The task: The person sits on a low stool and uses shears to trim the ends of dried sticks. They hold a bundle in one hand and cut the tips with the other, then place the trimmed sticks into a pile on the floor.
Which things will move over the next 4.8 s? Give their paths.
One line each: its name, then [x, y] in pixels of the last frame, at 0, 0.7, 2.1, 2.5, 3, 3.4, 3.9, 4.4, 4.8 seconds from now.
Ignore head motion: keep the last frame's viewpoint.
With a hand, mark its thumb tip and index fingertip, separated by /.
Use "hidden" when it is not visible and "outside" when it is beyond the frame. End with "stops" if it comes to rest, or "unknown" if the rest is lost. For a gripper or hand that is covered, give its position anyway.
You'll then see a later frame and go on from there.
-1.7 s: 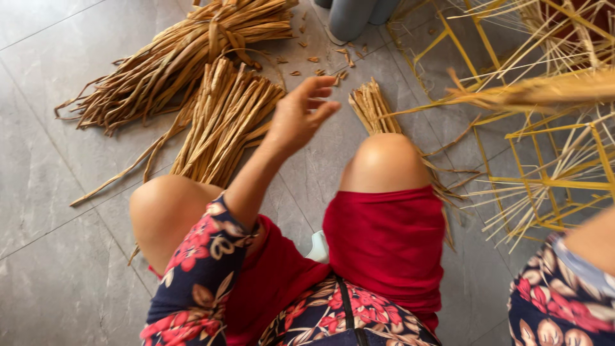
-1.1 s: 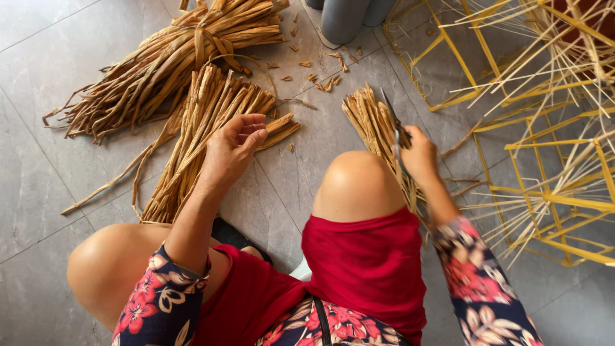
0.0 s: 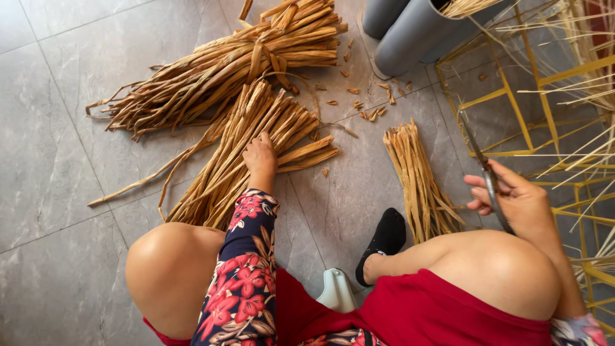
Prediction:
dark metal shears: [486, 171] [473, 151] [389, 149] [402, 149] [388, 142] [374, 145] [368, 143] [359, 177] [354, 180]
bundle of dried brown sticks: [245, 149] [259, 90] [326, 177] [327, 186] [327, 175] [309, 167] [306, 170] [301, 176] [301, 176]
left hand: [270, 136]/[263, 129] [278, 91]/[283, 82] [346, 175]/[353, 160] [353, 192]/[355, 181] [350, 178]/[354, 172] [329, 162]/[333, 155] [325, 161]/[329, 154] [320, 167]/[323, 159] [322, 165]/[324, 158]
right hand: [470, 183]/[477, 145] [458, 186]/[464, 130] [366, 173]/[385, 116] [378, 180]/[389, 122] [366, 171]/[374, 119] [355, 176]/[375, 118] [351, 177]/[375, 124] [342, 214]/[368, 160] [336, 216]/[360, 163]

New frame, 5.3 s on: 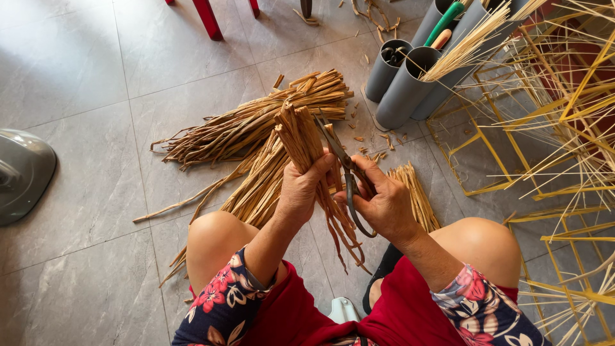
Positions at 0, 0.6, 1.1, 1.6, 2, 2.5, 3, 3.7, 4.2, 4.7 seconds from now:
dark metal shears: [347, 167] [378, 153] [381, 140] [390, 142] [376, 147] [373, 155] [346, 172] [345, 174] [350, 176] [372, 163]
bundle of dried brown sticks: [311, 165] [323, 173] [342, 187] [319, 175] [325, 178] [324, 178] [310, 171] [308, 168] [312, 173] [317, 174]
left hand: [327, 159]/[330, 155] [336, 167]/[343, 167] [355, 184]/[367, 179] [340, 169]/[339, 169] [347, 180]/[351, 175] [342, 174]/[346, 169] [321, 160]/[322, 159] [321, 158]/[326, 160] [325, 163]/[330, 163] [333, 166]/[341, 168]
right hand: [334, 197]/[353, 157] [356, 175]/[370, 144] [365, 159]/[380, 130] [364, 165]/[383, 133] [353, 174]/[372, 136] [350, 180]/[368, 143] [331, 204]/[352, 158] [330, 202]/[350, 163] [330, 201]/[349, 163] [348, 185]/[358, 159]

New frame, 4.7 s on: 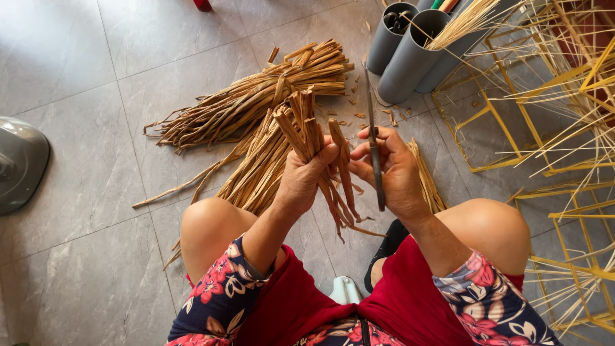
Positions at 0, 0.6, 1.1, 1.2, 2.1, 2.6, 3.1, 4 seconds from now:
dark metal shears: [374, 142] [388, 137] [390, 133] [393, 132] [397, 128] [408, 131] [379, 135] [349, 153]
bundle of dried brown sticks: [315, 156] [333, 162] [349, 163] [349, 162] [349, 169] [333, 166] [324, 162] [315, 153]
left hand: [332, 147]/[340, 148] [351, 154]/[356, 150] [366, 171]/[362, 148] [364, 169]/[364, 152] [367, 182]/[366, 167] [342, 152]/[350, 161] [338, 152]/[341, 149] [327, 142]/[330, 139]
right hand: [348, 166]/[359, 138] [358, 159]/[375, 129] [364, 150]/[379, 122] [363, 149]/[380, 121] [368, 148]/[387, 120] [377, 153]/[383, 122] [353, 161]/[369, 123] [329, 180]/[353, 143]

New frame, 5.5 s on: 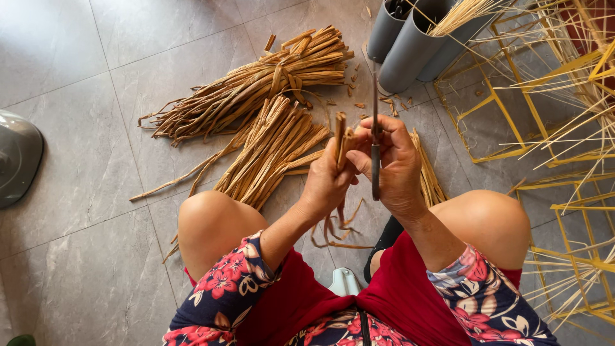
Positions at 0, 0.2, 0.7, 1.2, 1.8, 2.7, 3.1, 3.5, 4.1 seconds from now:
dark metal shears: [376, 136] [385, 126] [411, 116] [381, 126] [351, 147] [365, 134] [369, 130] [394, 112] [372, 127]
bundle of dried brown sticks: [340, 156] [342, 161] [319, 154] [324, 155] [315, 145] [319, 148] [345, 164] [346, 164] [330, 160]
left hand: [357, 158]/[353, 144] [367, 168]/[363, 141] [334, 143]/[340, 148] [345, 152]/[348, 150] [330, 136]/[329, 134] [332, 139]/[341, 144] [360, 162]/[354, 147] [348, 146]/[369, 148] [348, 152]/[348, 146]
right hand: [351, 153]/[366, 123] [360, 146]/[372, 119] [382, 144]/[382, 116] [357, 151]/[368, 116] [333, 176]/[351, 133] [344, 158]/[354, 135] [342, 155]/[359, 124] [367, 136]/[376, 111] [357, 150]/[361, 121]

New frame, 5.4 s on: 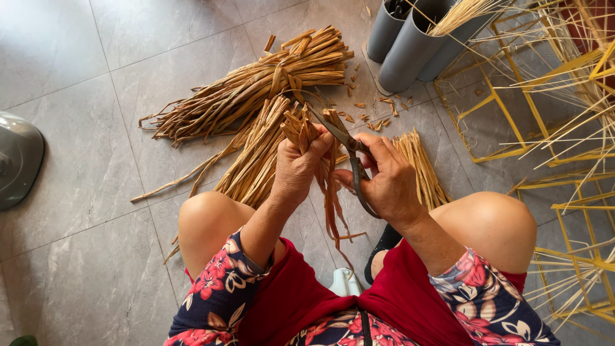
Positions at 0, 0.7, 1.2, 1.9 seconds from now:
dark metal shears: [351, 149] [361, 134] [352, 140] hidden
bundle of dried brown sticks: [317, 152] [326, 156] [340, 156] [511, 128]
left hand: [326, 138]/[331, 134] [336, 137]/[346, 132] [351, 149]/[339, 102] [366, 164]/[361, 162]
right hand: [331, 175]/[354, 137] [343, 157]/[350, 133] [336, 154]/[347, 125] unknown

